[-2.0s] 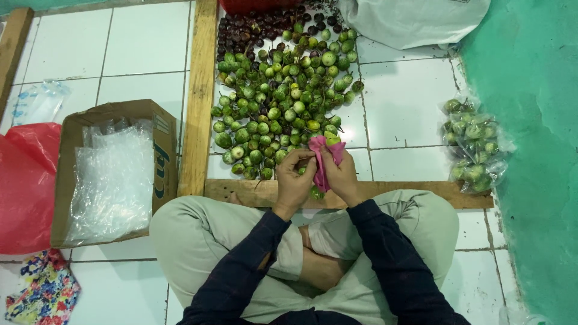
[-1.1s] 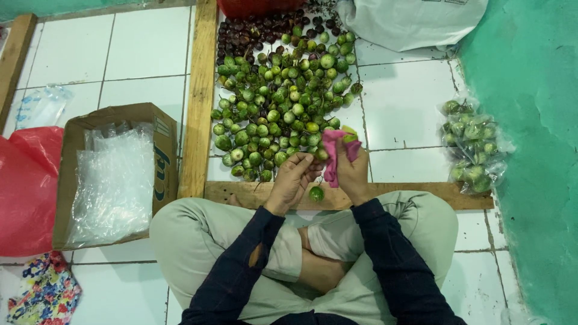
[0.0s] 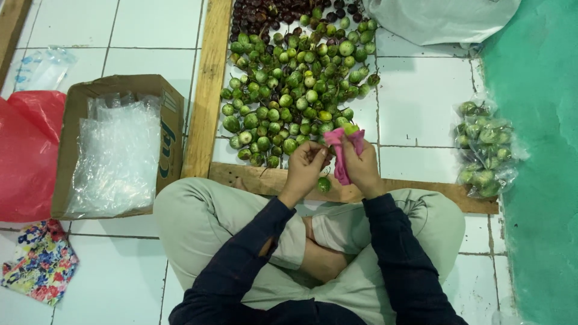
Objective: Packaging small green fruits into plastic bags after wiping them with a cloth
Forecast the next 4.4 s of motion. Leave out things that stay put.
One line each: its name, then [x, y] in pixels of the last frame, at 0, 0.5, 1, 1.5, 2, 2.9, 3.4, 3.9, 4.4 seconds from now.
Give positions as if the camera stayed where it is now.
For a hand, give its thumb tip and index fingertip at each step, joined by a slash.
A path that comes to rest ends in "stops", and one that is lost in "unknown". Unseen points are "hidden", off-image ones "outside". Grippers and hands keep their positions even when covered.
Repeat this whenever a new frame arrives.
pink cloth: [342, 151] [333, 153] [356, 143] [340, 148] stops
small yellowish-green fruit: hidden hidden [325, 158] [328, 154] [330, 150] [329, 151] [328, 151] [304, 167] [308, 183]
left hand: [327, 150]/[328, 150] [324, 148]/[325, 151] [325, 144]/[326, 146] [326, 145]/[326, 148] [338, 151]/[334, 148] [322, 143]/[324, 157] [335, 154]/[331, 141] [306, 173]/[304, 166] [303, 188]/[299, 177]
right hand: [341, 138]/[338, 155] [328, 143]/[330, 146] [362, 126]/[352, 139] [344, 136]/[342, 153] [346, 140]/[342, 153] [333, 141]/[336, 150] [338, 137]/[332, 142] [332, 141]/[335, 146] [334, 141]/[339, 146]

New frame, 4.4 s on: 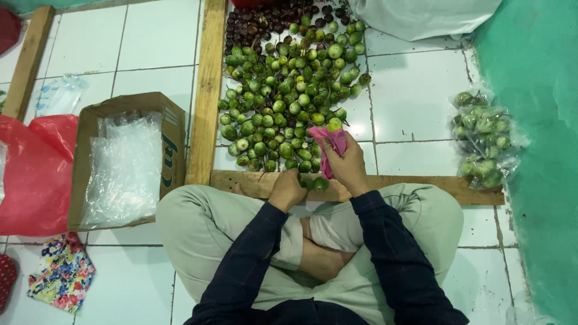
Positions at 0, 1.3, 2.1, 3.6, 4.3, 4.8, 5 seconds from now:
pink cloth: [329, 144] [324, 146] [336, 145] [336, 139] [339, 137] [335, 144] [332, 144]
left hand: [301, 189]/[297, 178] [276, 141]/[268, 140] [320, 157]/[318, 140] [318, 143]/[320, 142] [324, 147]/[323, 135] [322, 150]/[320, 135] [317, 146]/[313, 132]
right hand: [323, 140]/[329, 144] [325, 138]/[326, 137] [334, 138]/[330, 137] [334, 131]/[327, 137] [340, 129]/[330, 130] [333, 136]/[331, 151] [323, 138]/[325, 152]

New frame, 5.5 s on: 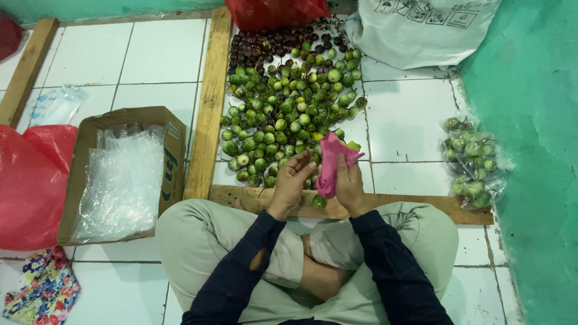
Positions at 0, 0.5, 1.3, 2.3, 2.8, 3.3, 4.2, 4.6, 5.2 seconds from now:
pink cloth: [333, 161] [329, 167] [335, 161] [333, 164] [331, 165] [330, 167] [339, 163] [344, 164] [349, 170]
small green fruit: [314, 159] [318, 165] [320, 163] [321, 164] hidden hidden hidden hidden [285, 201]
left hand: [315, 163]/[311, 151] [323, 172]/[318, 157] [321, 167]/[320, 156] [320, 168]/[319, 156] [322, 171]/[320, 159] [320, 173]/[322, 159] [283, 195]/[279, 194] [290, 194]/[284, 202] [280, 197]/[268, 195]
right hand: [335, 153]/[327, 157] [329, 160]/[326, 168] [340, 153]/[331, 163] [331, 158]/[329, 168] [329, 158]/[327, 167] [324, 161]/[320, 163] [332, 162]/[336, 164] [337, 165]/[342, 165] [343, 174]/[356, 169]

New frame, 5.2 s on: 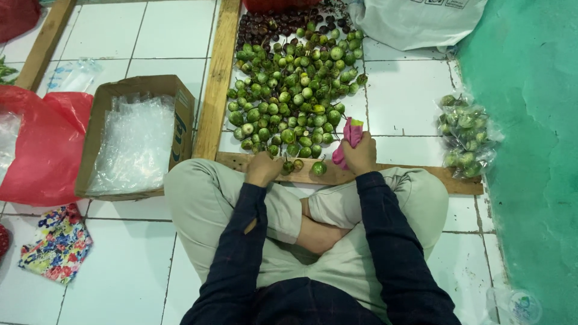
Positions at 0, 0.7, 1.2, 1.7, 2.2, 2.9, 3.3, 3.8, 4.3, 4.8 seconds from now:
pink cloth: [349, 140] [348, 147] [360, 144] [356, 150] stops
clear plastic bag: hidden hidden hidden hidden hidden [138, 126] [99, 103] [249, 86] [313, 75] [319, 84]
left hand: [282, 159]/[271, 160] [249, 169]/[232, 157] [219, 181]/[202, 163] [163, 167]/[160, 159] [171, 149]/[168, 150] [158, 136]/[150, 158] [132, 117]/[127, 140] [237, 111]/[231, 120] [299, 98]/[292, 111] [305, 110]/[294, 122]
right hand: [343, 141]/[356, 138] [340, 155]/[357, 146] [313, 151]/[328, 136] [168, 161]/[168, 148] [181, 149]/[175, 139] [157, 121]/[163, 121] [191, 129]/[194, 130] [265, 67]/[257, 71] [298, 110]/[295, 110] [313, 112]/[309, 109]

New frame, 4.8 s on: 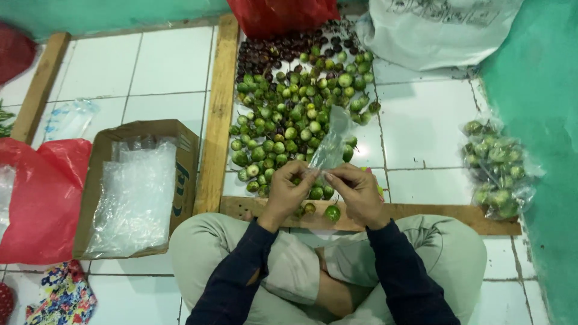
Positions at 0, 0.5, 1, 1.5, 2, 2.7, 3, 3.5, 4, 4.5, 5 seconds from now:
clear plastic bag: [331, 142] [331, 158] [335, 157] [325, 154] [325, 176] [304, 157] [304, 158] [313, 166] [324, 167] stops
round green fruit: [332, 213] [332, 213] [332, 213] [332, 213] [332, 213] [332, 213] [331, 210] [317, 178] [323, 179] [324, 180] [324, 191]
left hand: [317, 171]/[305, 184] [322, 169]/[323, 169] [316, 166]/[322, 170] [305, 162]/[307, 165] [319, 170]/[318, 175] [290, 161]/[289, 155] [290, 163]/[292, 156] [304, 165]/[309, 163] [313, 167]/[318, 164] stops
right hand: [326, 174]/[321, 171] [333, 167]/[326, 164] [335, 165]/[344, 156] [327, 178]/[328, 183] [333, 179]/[329, 173] [321, 203]/[344, 206] [326, 209]/[335, 209] [313, 183]/[313, 169] [315, 188]/[324, 169] [330, 180]/[331, 171] [332, 172]/[336, 168]

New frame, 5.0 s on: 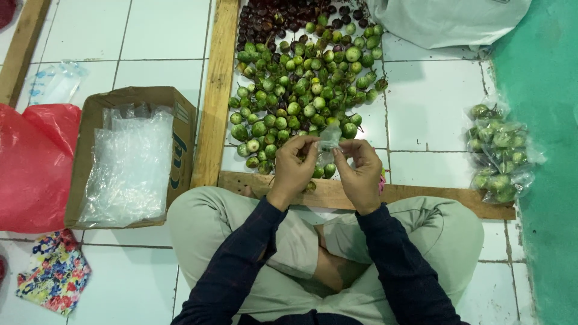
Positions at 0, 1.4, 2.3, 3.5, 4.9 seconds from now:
clear plastic bag: [328, 146] [315, 158] [315, 158] [315, 160] [321, 162]
small yellowish-green fruit: [311, 187] [325, 160] hidden hidden hidden
left hand: [314, 142]/[320, 140] [308, 142]/[315, 140] [313, 159]/[314, 148] [309, 148]/[314, 144] [313, 145]/[318, 143]
right hand: [336, 150]/[340, 146] [321, 169]/[323, 153] [322, 158]/[325, 154] [325, 161]/[327, 152] [324, 173]/[329, 167]

